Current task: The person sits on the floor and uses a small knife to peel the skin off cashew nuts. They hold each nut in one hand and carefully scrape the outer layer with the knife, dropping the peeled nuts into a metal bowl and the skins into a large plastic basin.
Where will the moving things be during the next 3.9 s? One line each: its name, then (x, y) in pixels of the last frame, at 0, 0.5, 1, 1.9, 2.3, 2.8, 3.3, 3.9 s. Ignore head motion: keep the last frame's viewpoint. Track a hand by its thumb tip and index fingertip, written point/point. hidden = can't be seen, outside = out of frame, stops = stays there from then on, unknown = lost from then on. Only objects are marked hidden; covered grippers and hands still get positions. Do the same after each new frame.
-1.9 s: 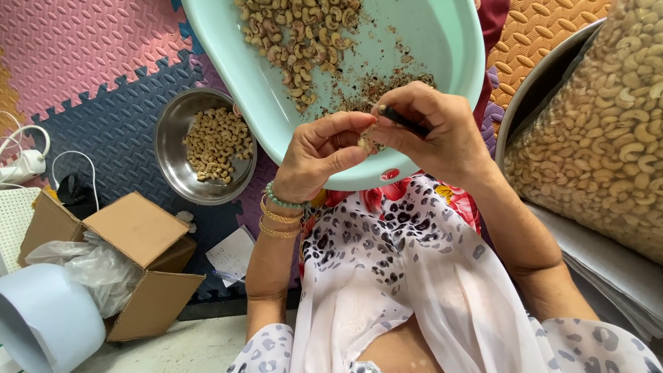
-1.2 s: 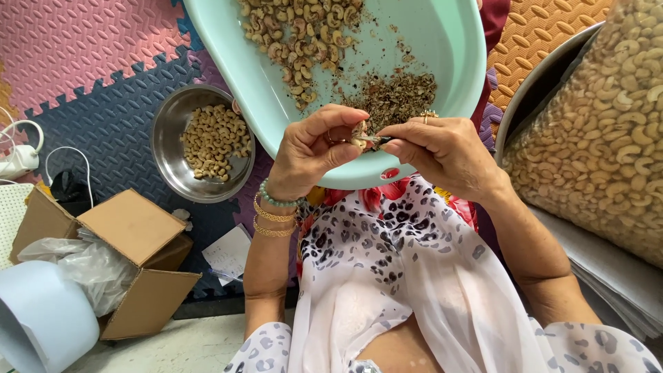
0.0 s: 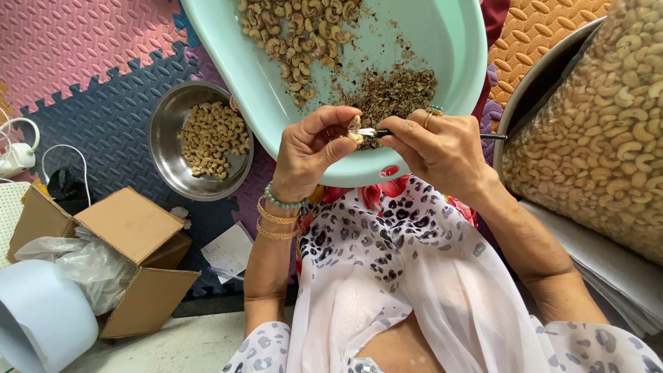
small black-handled knife: (383, 133) (383, 128) (380, 126) (377, 123) (379, 115) (378, 121) (377, 119) (377, 127)
cashew nut: (354, 130) (355, 124) (354, 125) (353, 121) (352, 116) (351, 119) stops
left hand: (353, 146)/(353, 115) (351, 138)/(352, 109) (351, 138)/(350, 109) (349, 130)/(349, 102) (346, 125)/(350, 100) (346, 128)/(346, 102) (346, 125)/(346, 103) (350, 137)/(342, 108)
right hand: (388, 133)/(384, 125) (391, 128)/(385, 116) (388, 127)/(385, 118) (380, 123)/(379, 112) (390, 115)/(382, 102) (381, 122)/(379, 114) (385, 120)/(382, 106) (383, 127)/(374, 122)

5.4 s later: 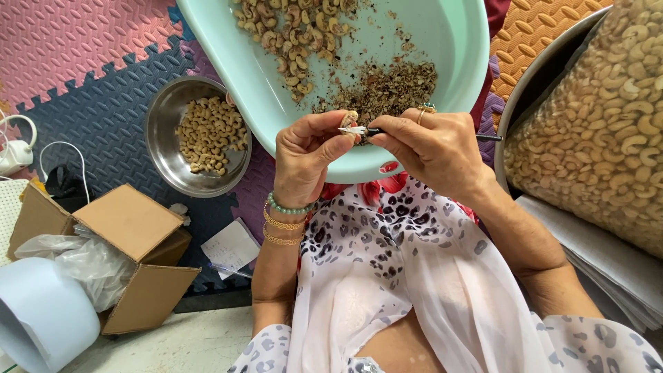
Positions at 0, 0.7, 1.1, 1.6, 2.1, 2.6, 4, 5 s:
small black-handled knife: (374, 132) (372, 124) (377, 127) (399, 90) (388, 94) (391, 110) (368, 135) (365, 124)
left hand: (351, 141)/(342, 114) (350, 135)/(338, 109) (349, 135)/(339, 113) (336, 99)/(337, 93) (340, 112)/(347, 102) (348, 119)/(349, 100) (337, 135)/(328, 119) (333, 132)/(327, 118)
right hand: (380, 132)/(376, 125) (379, 127)/(377, 112) (381, 126)/(375, 119) (399, 95)/(393, 94) (388, 100)/(381, 96) (368, 120)/(366, 113) (375, 142)/(356, 123) (372, 126)/(363, 106)

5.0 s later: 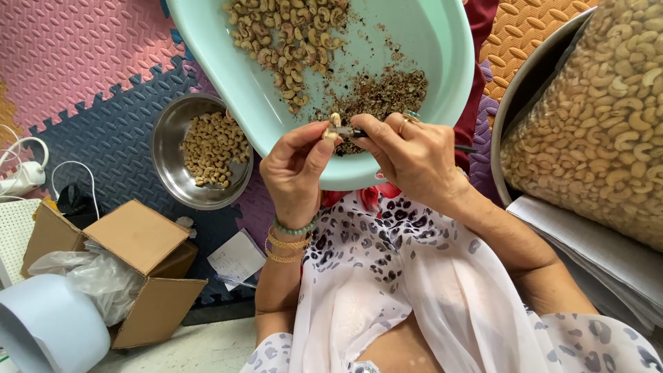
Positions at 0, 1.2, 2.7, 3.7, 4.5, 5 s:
small black-handled knife: (358, 133) (368, 125) (370, 113) (361, 132) (363, 114) (373, 114)
right hand: (365, 134)/(355, 116) (376, 128)/(361, 120) (343, 124)/(340, 115) (367, 135)/(358, 120) (369, 118)/(358, 102) (355, 124)/(346, 123)

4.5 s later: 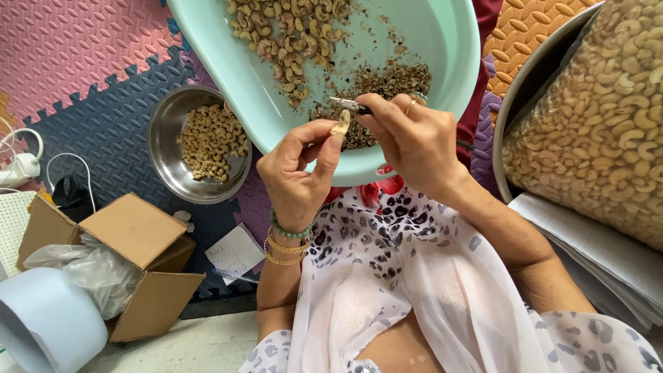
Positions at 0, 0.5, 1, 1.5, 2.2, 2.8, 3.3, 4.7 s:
small black-handled knife: (364, 109) (374, 109) (359, 130) (358, 127) (350, 114) (354, 123) (352, 119) (376, 111)
cashew nut: (341, 123) (340, 125) (331, 117) (333, 118) (328, 121) (323, 114) (324, 115) (343, 124)
left hand: (339, 135)/(330, 129) (335, 135)/(330, 119) (329, 129)/(318, 116) (330, 128)/(320, 114) (321, 128)/(317, 116) (323, 124)/(313, 111) (322, 125)/(314, 113) (329, 132)/(333, 117)
right hand: (370, 113)/(359, 97) (356, 119)/(346, 118) (366, 132)/(356, 118) (368, 129)/(357, 114) (363, 115)/(353, 103) (362, 127)/(349, 114) (359, 122)/(349, 108) (353, 116)/(347, 106)

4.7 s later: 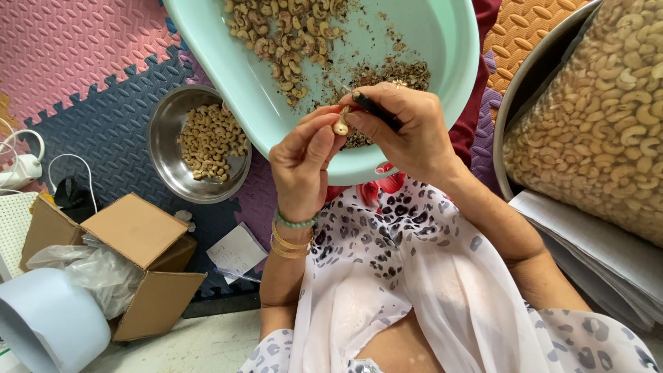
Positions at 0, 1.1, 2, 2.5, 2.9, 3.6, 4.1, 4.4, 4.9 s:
small black-handled knife: (374, 109) (361, 128) (362, 122) (362, 124) (373, 104) (366, 127) (372, 100) (376, 111) (366, 138)
cashew nut: (341, 122) (341, 121) (335, 120) (338, 122) (343, 128) (341, 129) (355, 141) (343, 130) (344, 136)
left hand: (327, 130)/(331, 115) (336, 133)/(329, 111) (326, 131)/(329, 107) (326, 133)/(334, 110) (330, 137)/(341, 112) (327, 137)/(338, 112) (340, 149)/(352, 123) (330, 140)/(333, 116) (342, 151)/(335, 123)
right hand: (351, 114)/(345, 104) (368, 130)/(358, 111) (369, 125)/(359, 109) (371, 126)/(363, 108) (379, 110)/(366, 92) (375, 127)/(364, 115) (379, 104)/(370, 87) (385, 116)/(369, 108) (371, 140)/(359, 131)

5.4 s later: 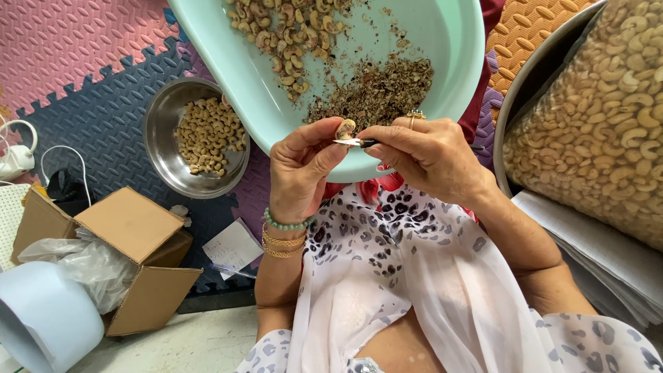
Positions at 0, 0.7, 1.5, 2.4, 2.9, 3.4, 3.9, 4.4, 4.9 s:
small black-handled knife: (368, 143) (368, 140) (362, 134) (363, 133) (362, 131) (366, 127) (363, 126) (362, 128) (389, 114)
cashew nut: (345, 131) (346, 128) (337, 120) (341, 120) (341, 122) (341, 121) (339, 119) stops
left hand: (343, 149)/(334, 121) (343, 146)/(333, 121) (341, 140)/(317, 124) (333, 135)/(319, 120) (332, 135)/(319, 118) (330, 135)/(322, 118) (331, 131)/(319, 110) (331, 132)/(314, 112) (334, 135)/(317, 115)
right hand: (376, 144)/(364, 134) (376, 142)/(365, 131) (370, 134)/(363, 120) (371, 133)/(362, 126) (367, 133)/(357, 122) (378, 127)/(363, 124) (372, 127)/(360, 117) (369, 130)/(360, 117) (366, 118)/(361, 102)

